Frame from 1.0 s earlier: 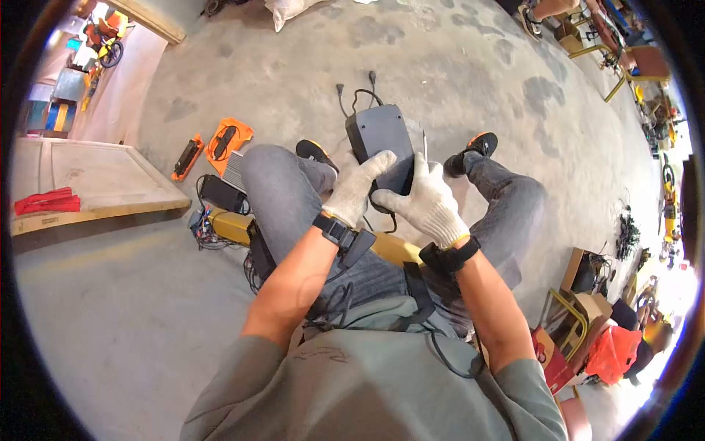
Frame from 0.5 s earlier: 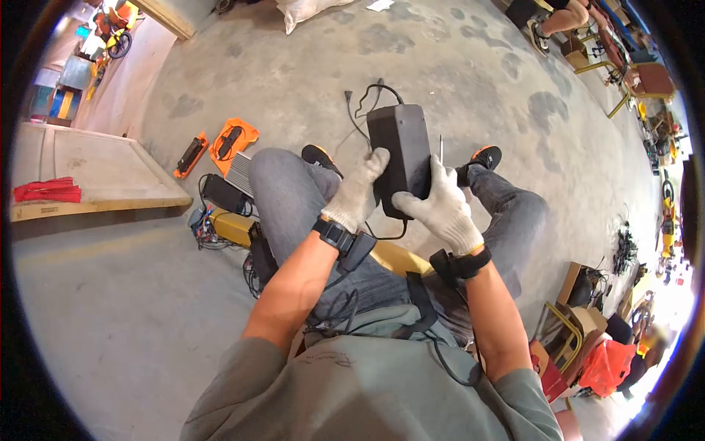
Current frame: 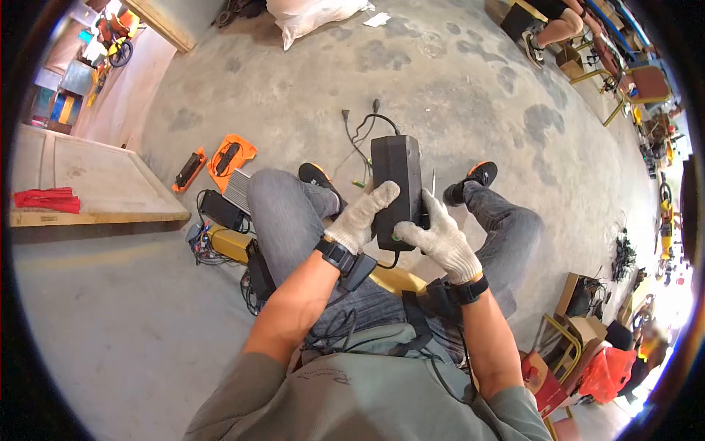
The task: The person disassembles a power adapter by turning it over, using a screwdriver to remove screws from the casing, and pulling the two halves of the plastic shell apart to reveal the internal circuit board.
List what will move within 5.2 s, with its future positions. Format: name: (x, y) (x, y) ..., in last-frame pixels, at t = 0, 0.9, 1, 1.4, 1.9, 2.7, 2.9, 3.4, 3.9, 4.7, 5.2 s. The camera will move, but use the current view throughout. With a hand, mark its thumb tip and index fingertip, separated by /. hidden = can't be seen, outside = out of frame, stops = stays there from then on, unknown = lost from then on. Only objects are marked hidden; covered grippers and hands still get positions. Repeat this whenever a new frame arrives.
black power adapter body with circuit board: (389, 192) (391, 192) (391, 188) (401, 204) (410, 231) (411, 243) (412, 245) (412, 243) (405, 244) (392, 211) (381, 193)
black adapter cover with green sticker: (411, 190) (412, 192) (411, 192) (417, 205) (427, 232) (429, 246) (429, 248) (428, 245) (432, 248) (453, 239) (449, 261)
screwdriver: (433, 187) (433, 182) (433, 183) (442, 174) (448, 191) (446, 190) (448, 191) (454, 190) (454, 187) (476, 178) (433, 192)
left hand: (391, 183)/(406, 176) (401, 190)/(407, 166) (399, 189)/(407, 170) (412, 206)/(415, 179) (418, 243)/(412, 181) (417, 253)/(419, 194) (418, 254)/(421, 197) (416, 246)/(420, 189) (414, 237)/(419, 187) (378, 169)/(398, 167) (337, 146)/(384, 148)
right hand: (397, 230)/(423, 194) (397, 220)/(417, 183) (399, 217)/(418, 186) (412, 195)/(424, 177) (417, 229)/(435, 192) (420, 238)/(432, 196) (420, 240)/(432, 199) (421, 231)/(441, 195) (428, 225)/(440, 193) (478, 201)/(461, 189) (481, 209)/(429, 203)

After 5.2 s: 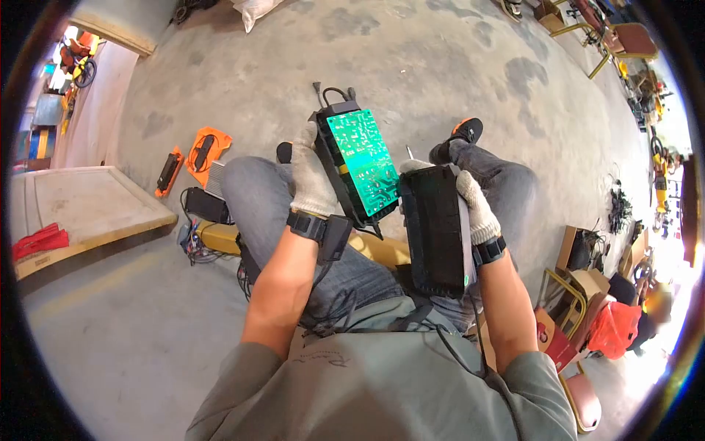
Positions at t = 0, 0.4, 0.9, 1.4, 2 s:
black power adapter body with circuit board: (357, 164) (361, 165) (372, 150) (372, 144) (302, 80)
black adapter cover with green sticker: (436, 229) (435, 231) (435, 229) (446, 224) (446, 172)
screwdriver: (411, 157) (404, 156) (413, 148) (431, 142) hidden
left hand: (302, 123)/(354, 116) (314, 123)/(356, 114) (344, 141)/(385, 133) (342, 141)/(388, 132) (264, 73)/(302, 65)
right hand: (465, 171)/(409, 169) (467, 167)/(414, 170) (473, 165)/(414, 164) (490, 165)/(427, 154) (466, 124)/(451, 134)

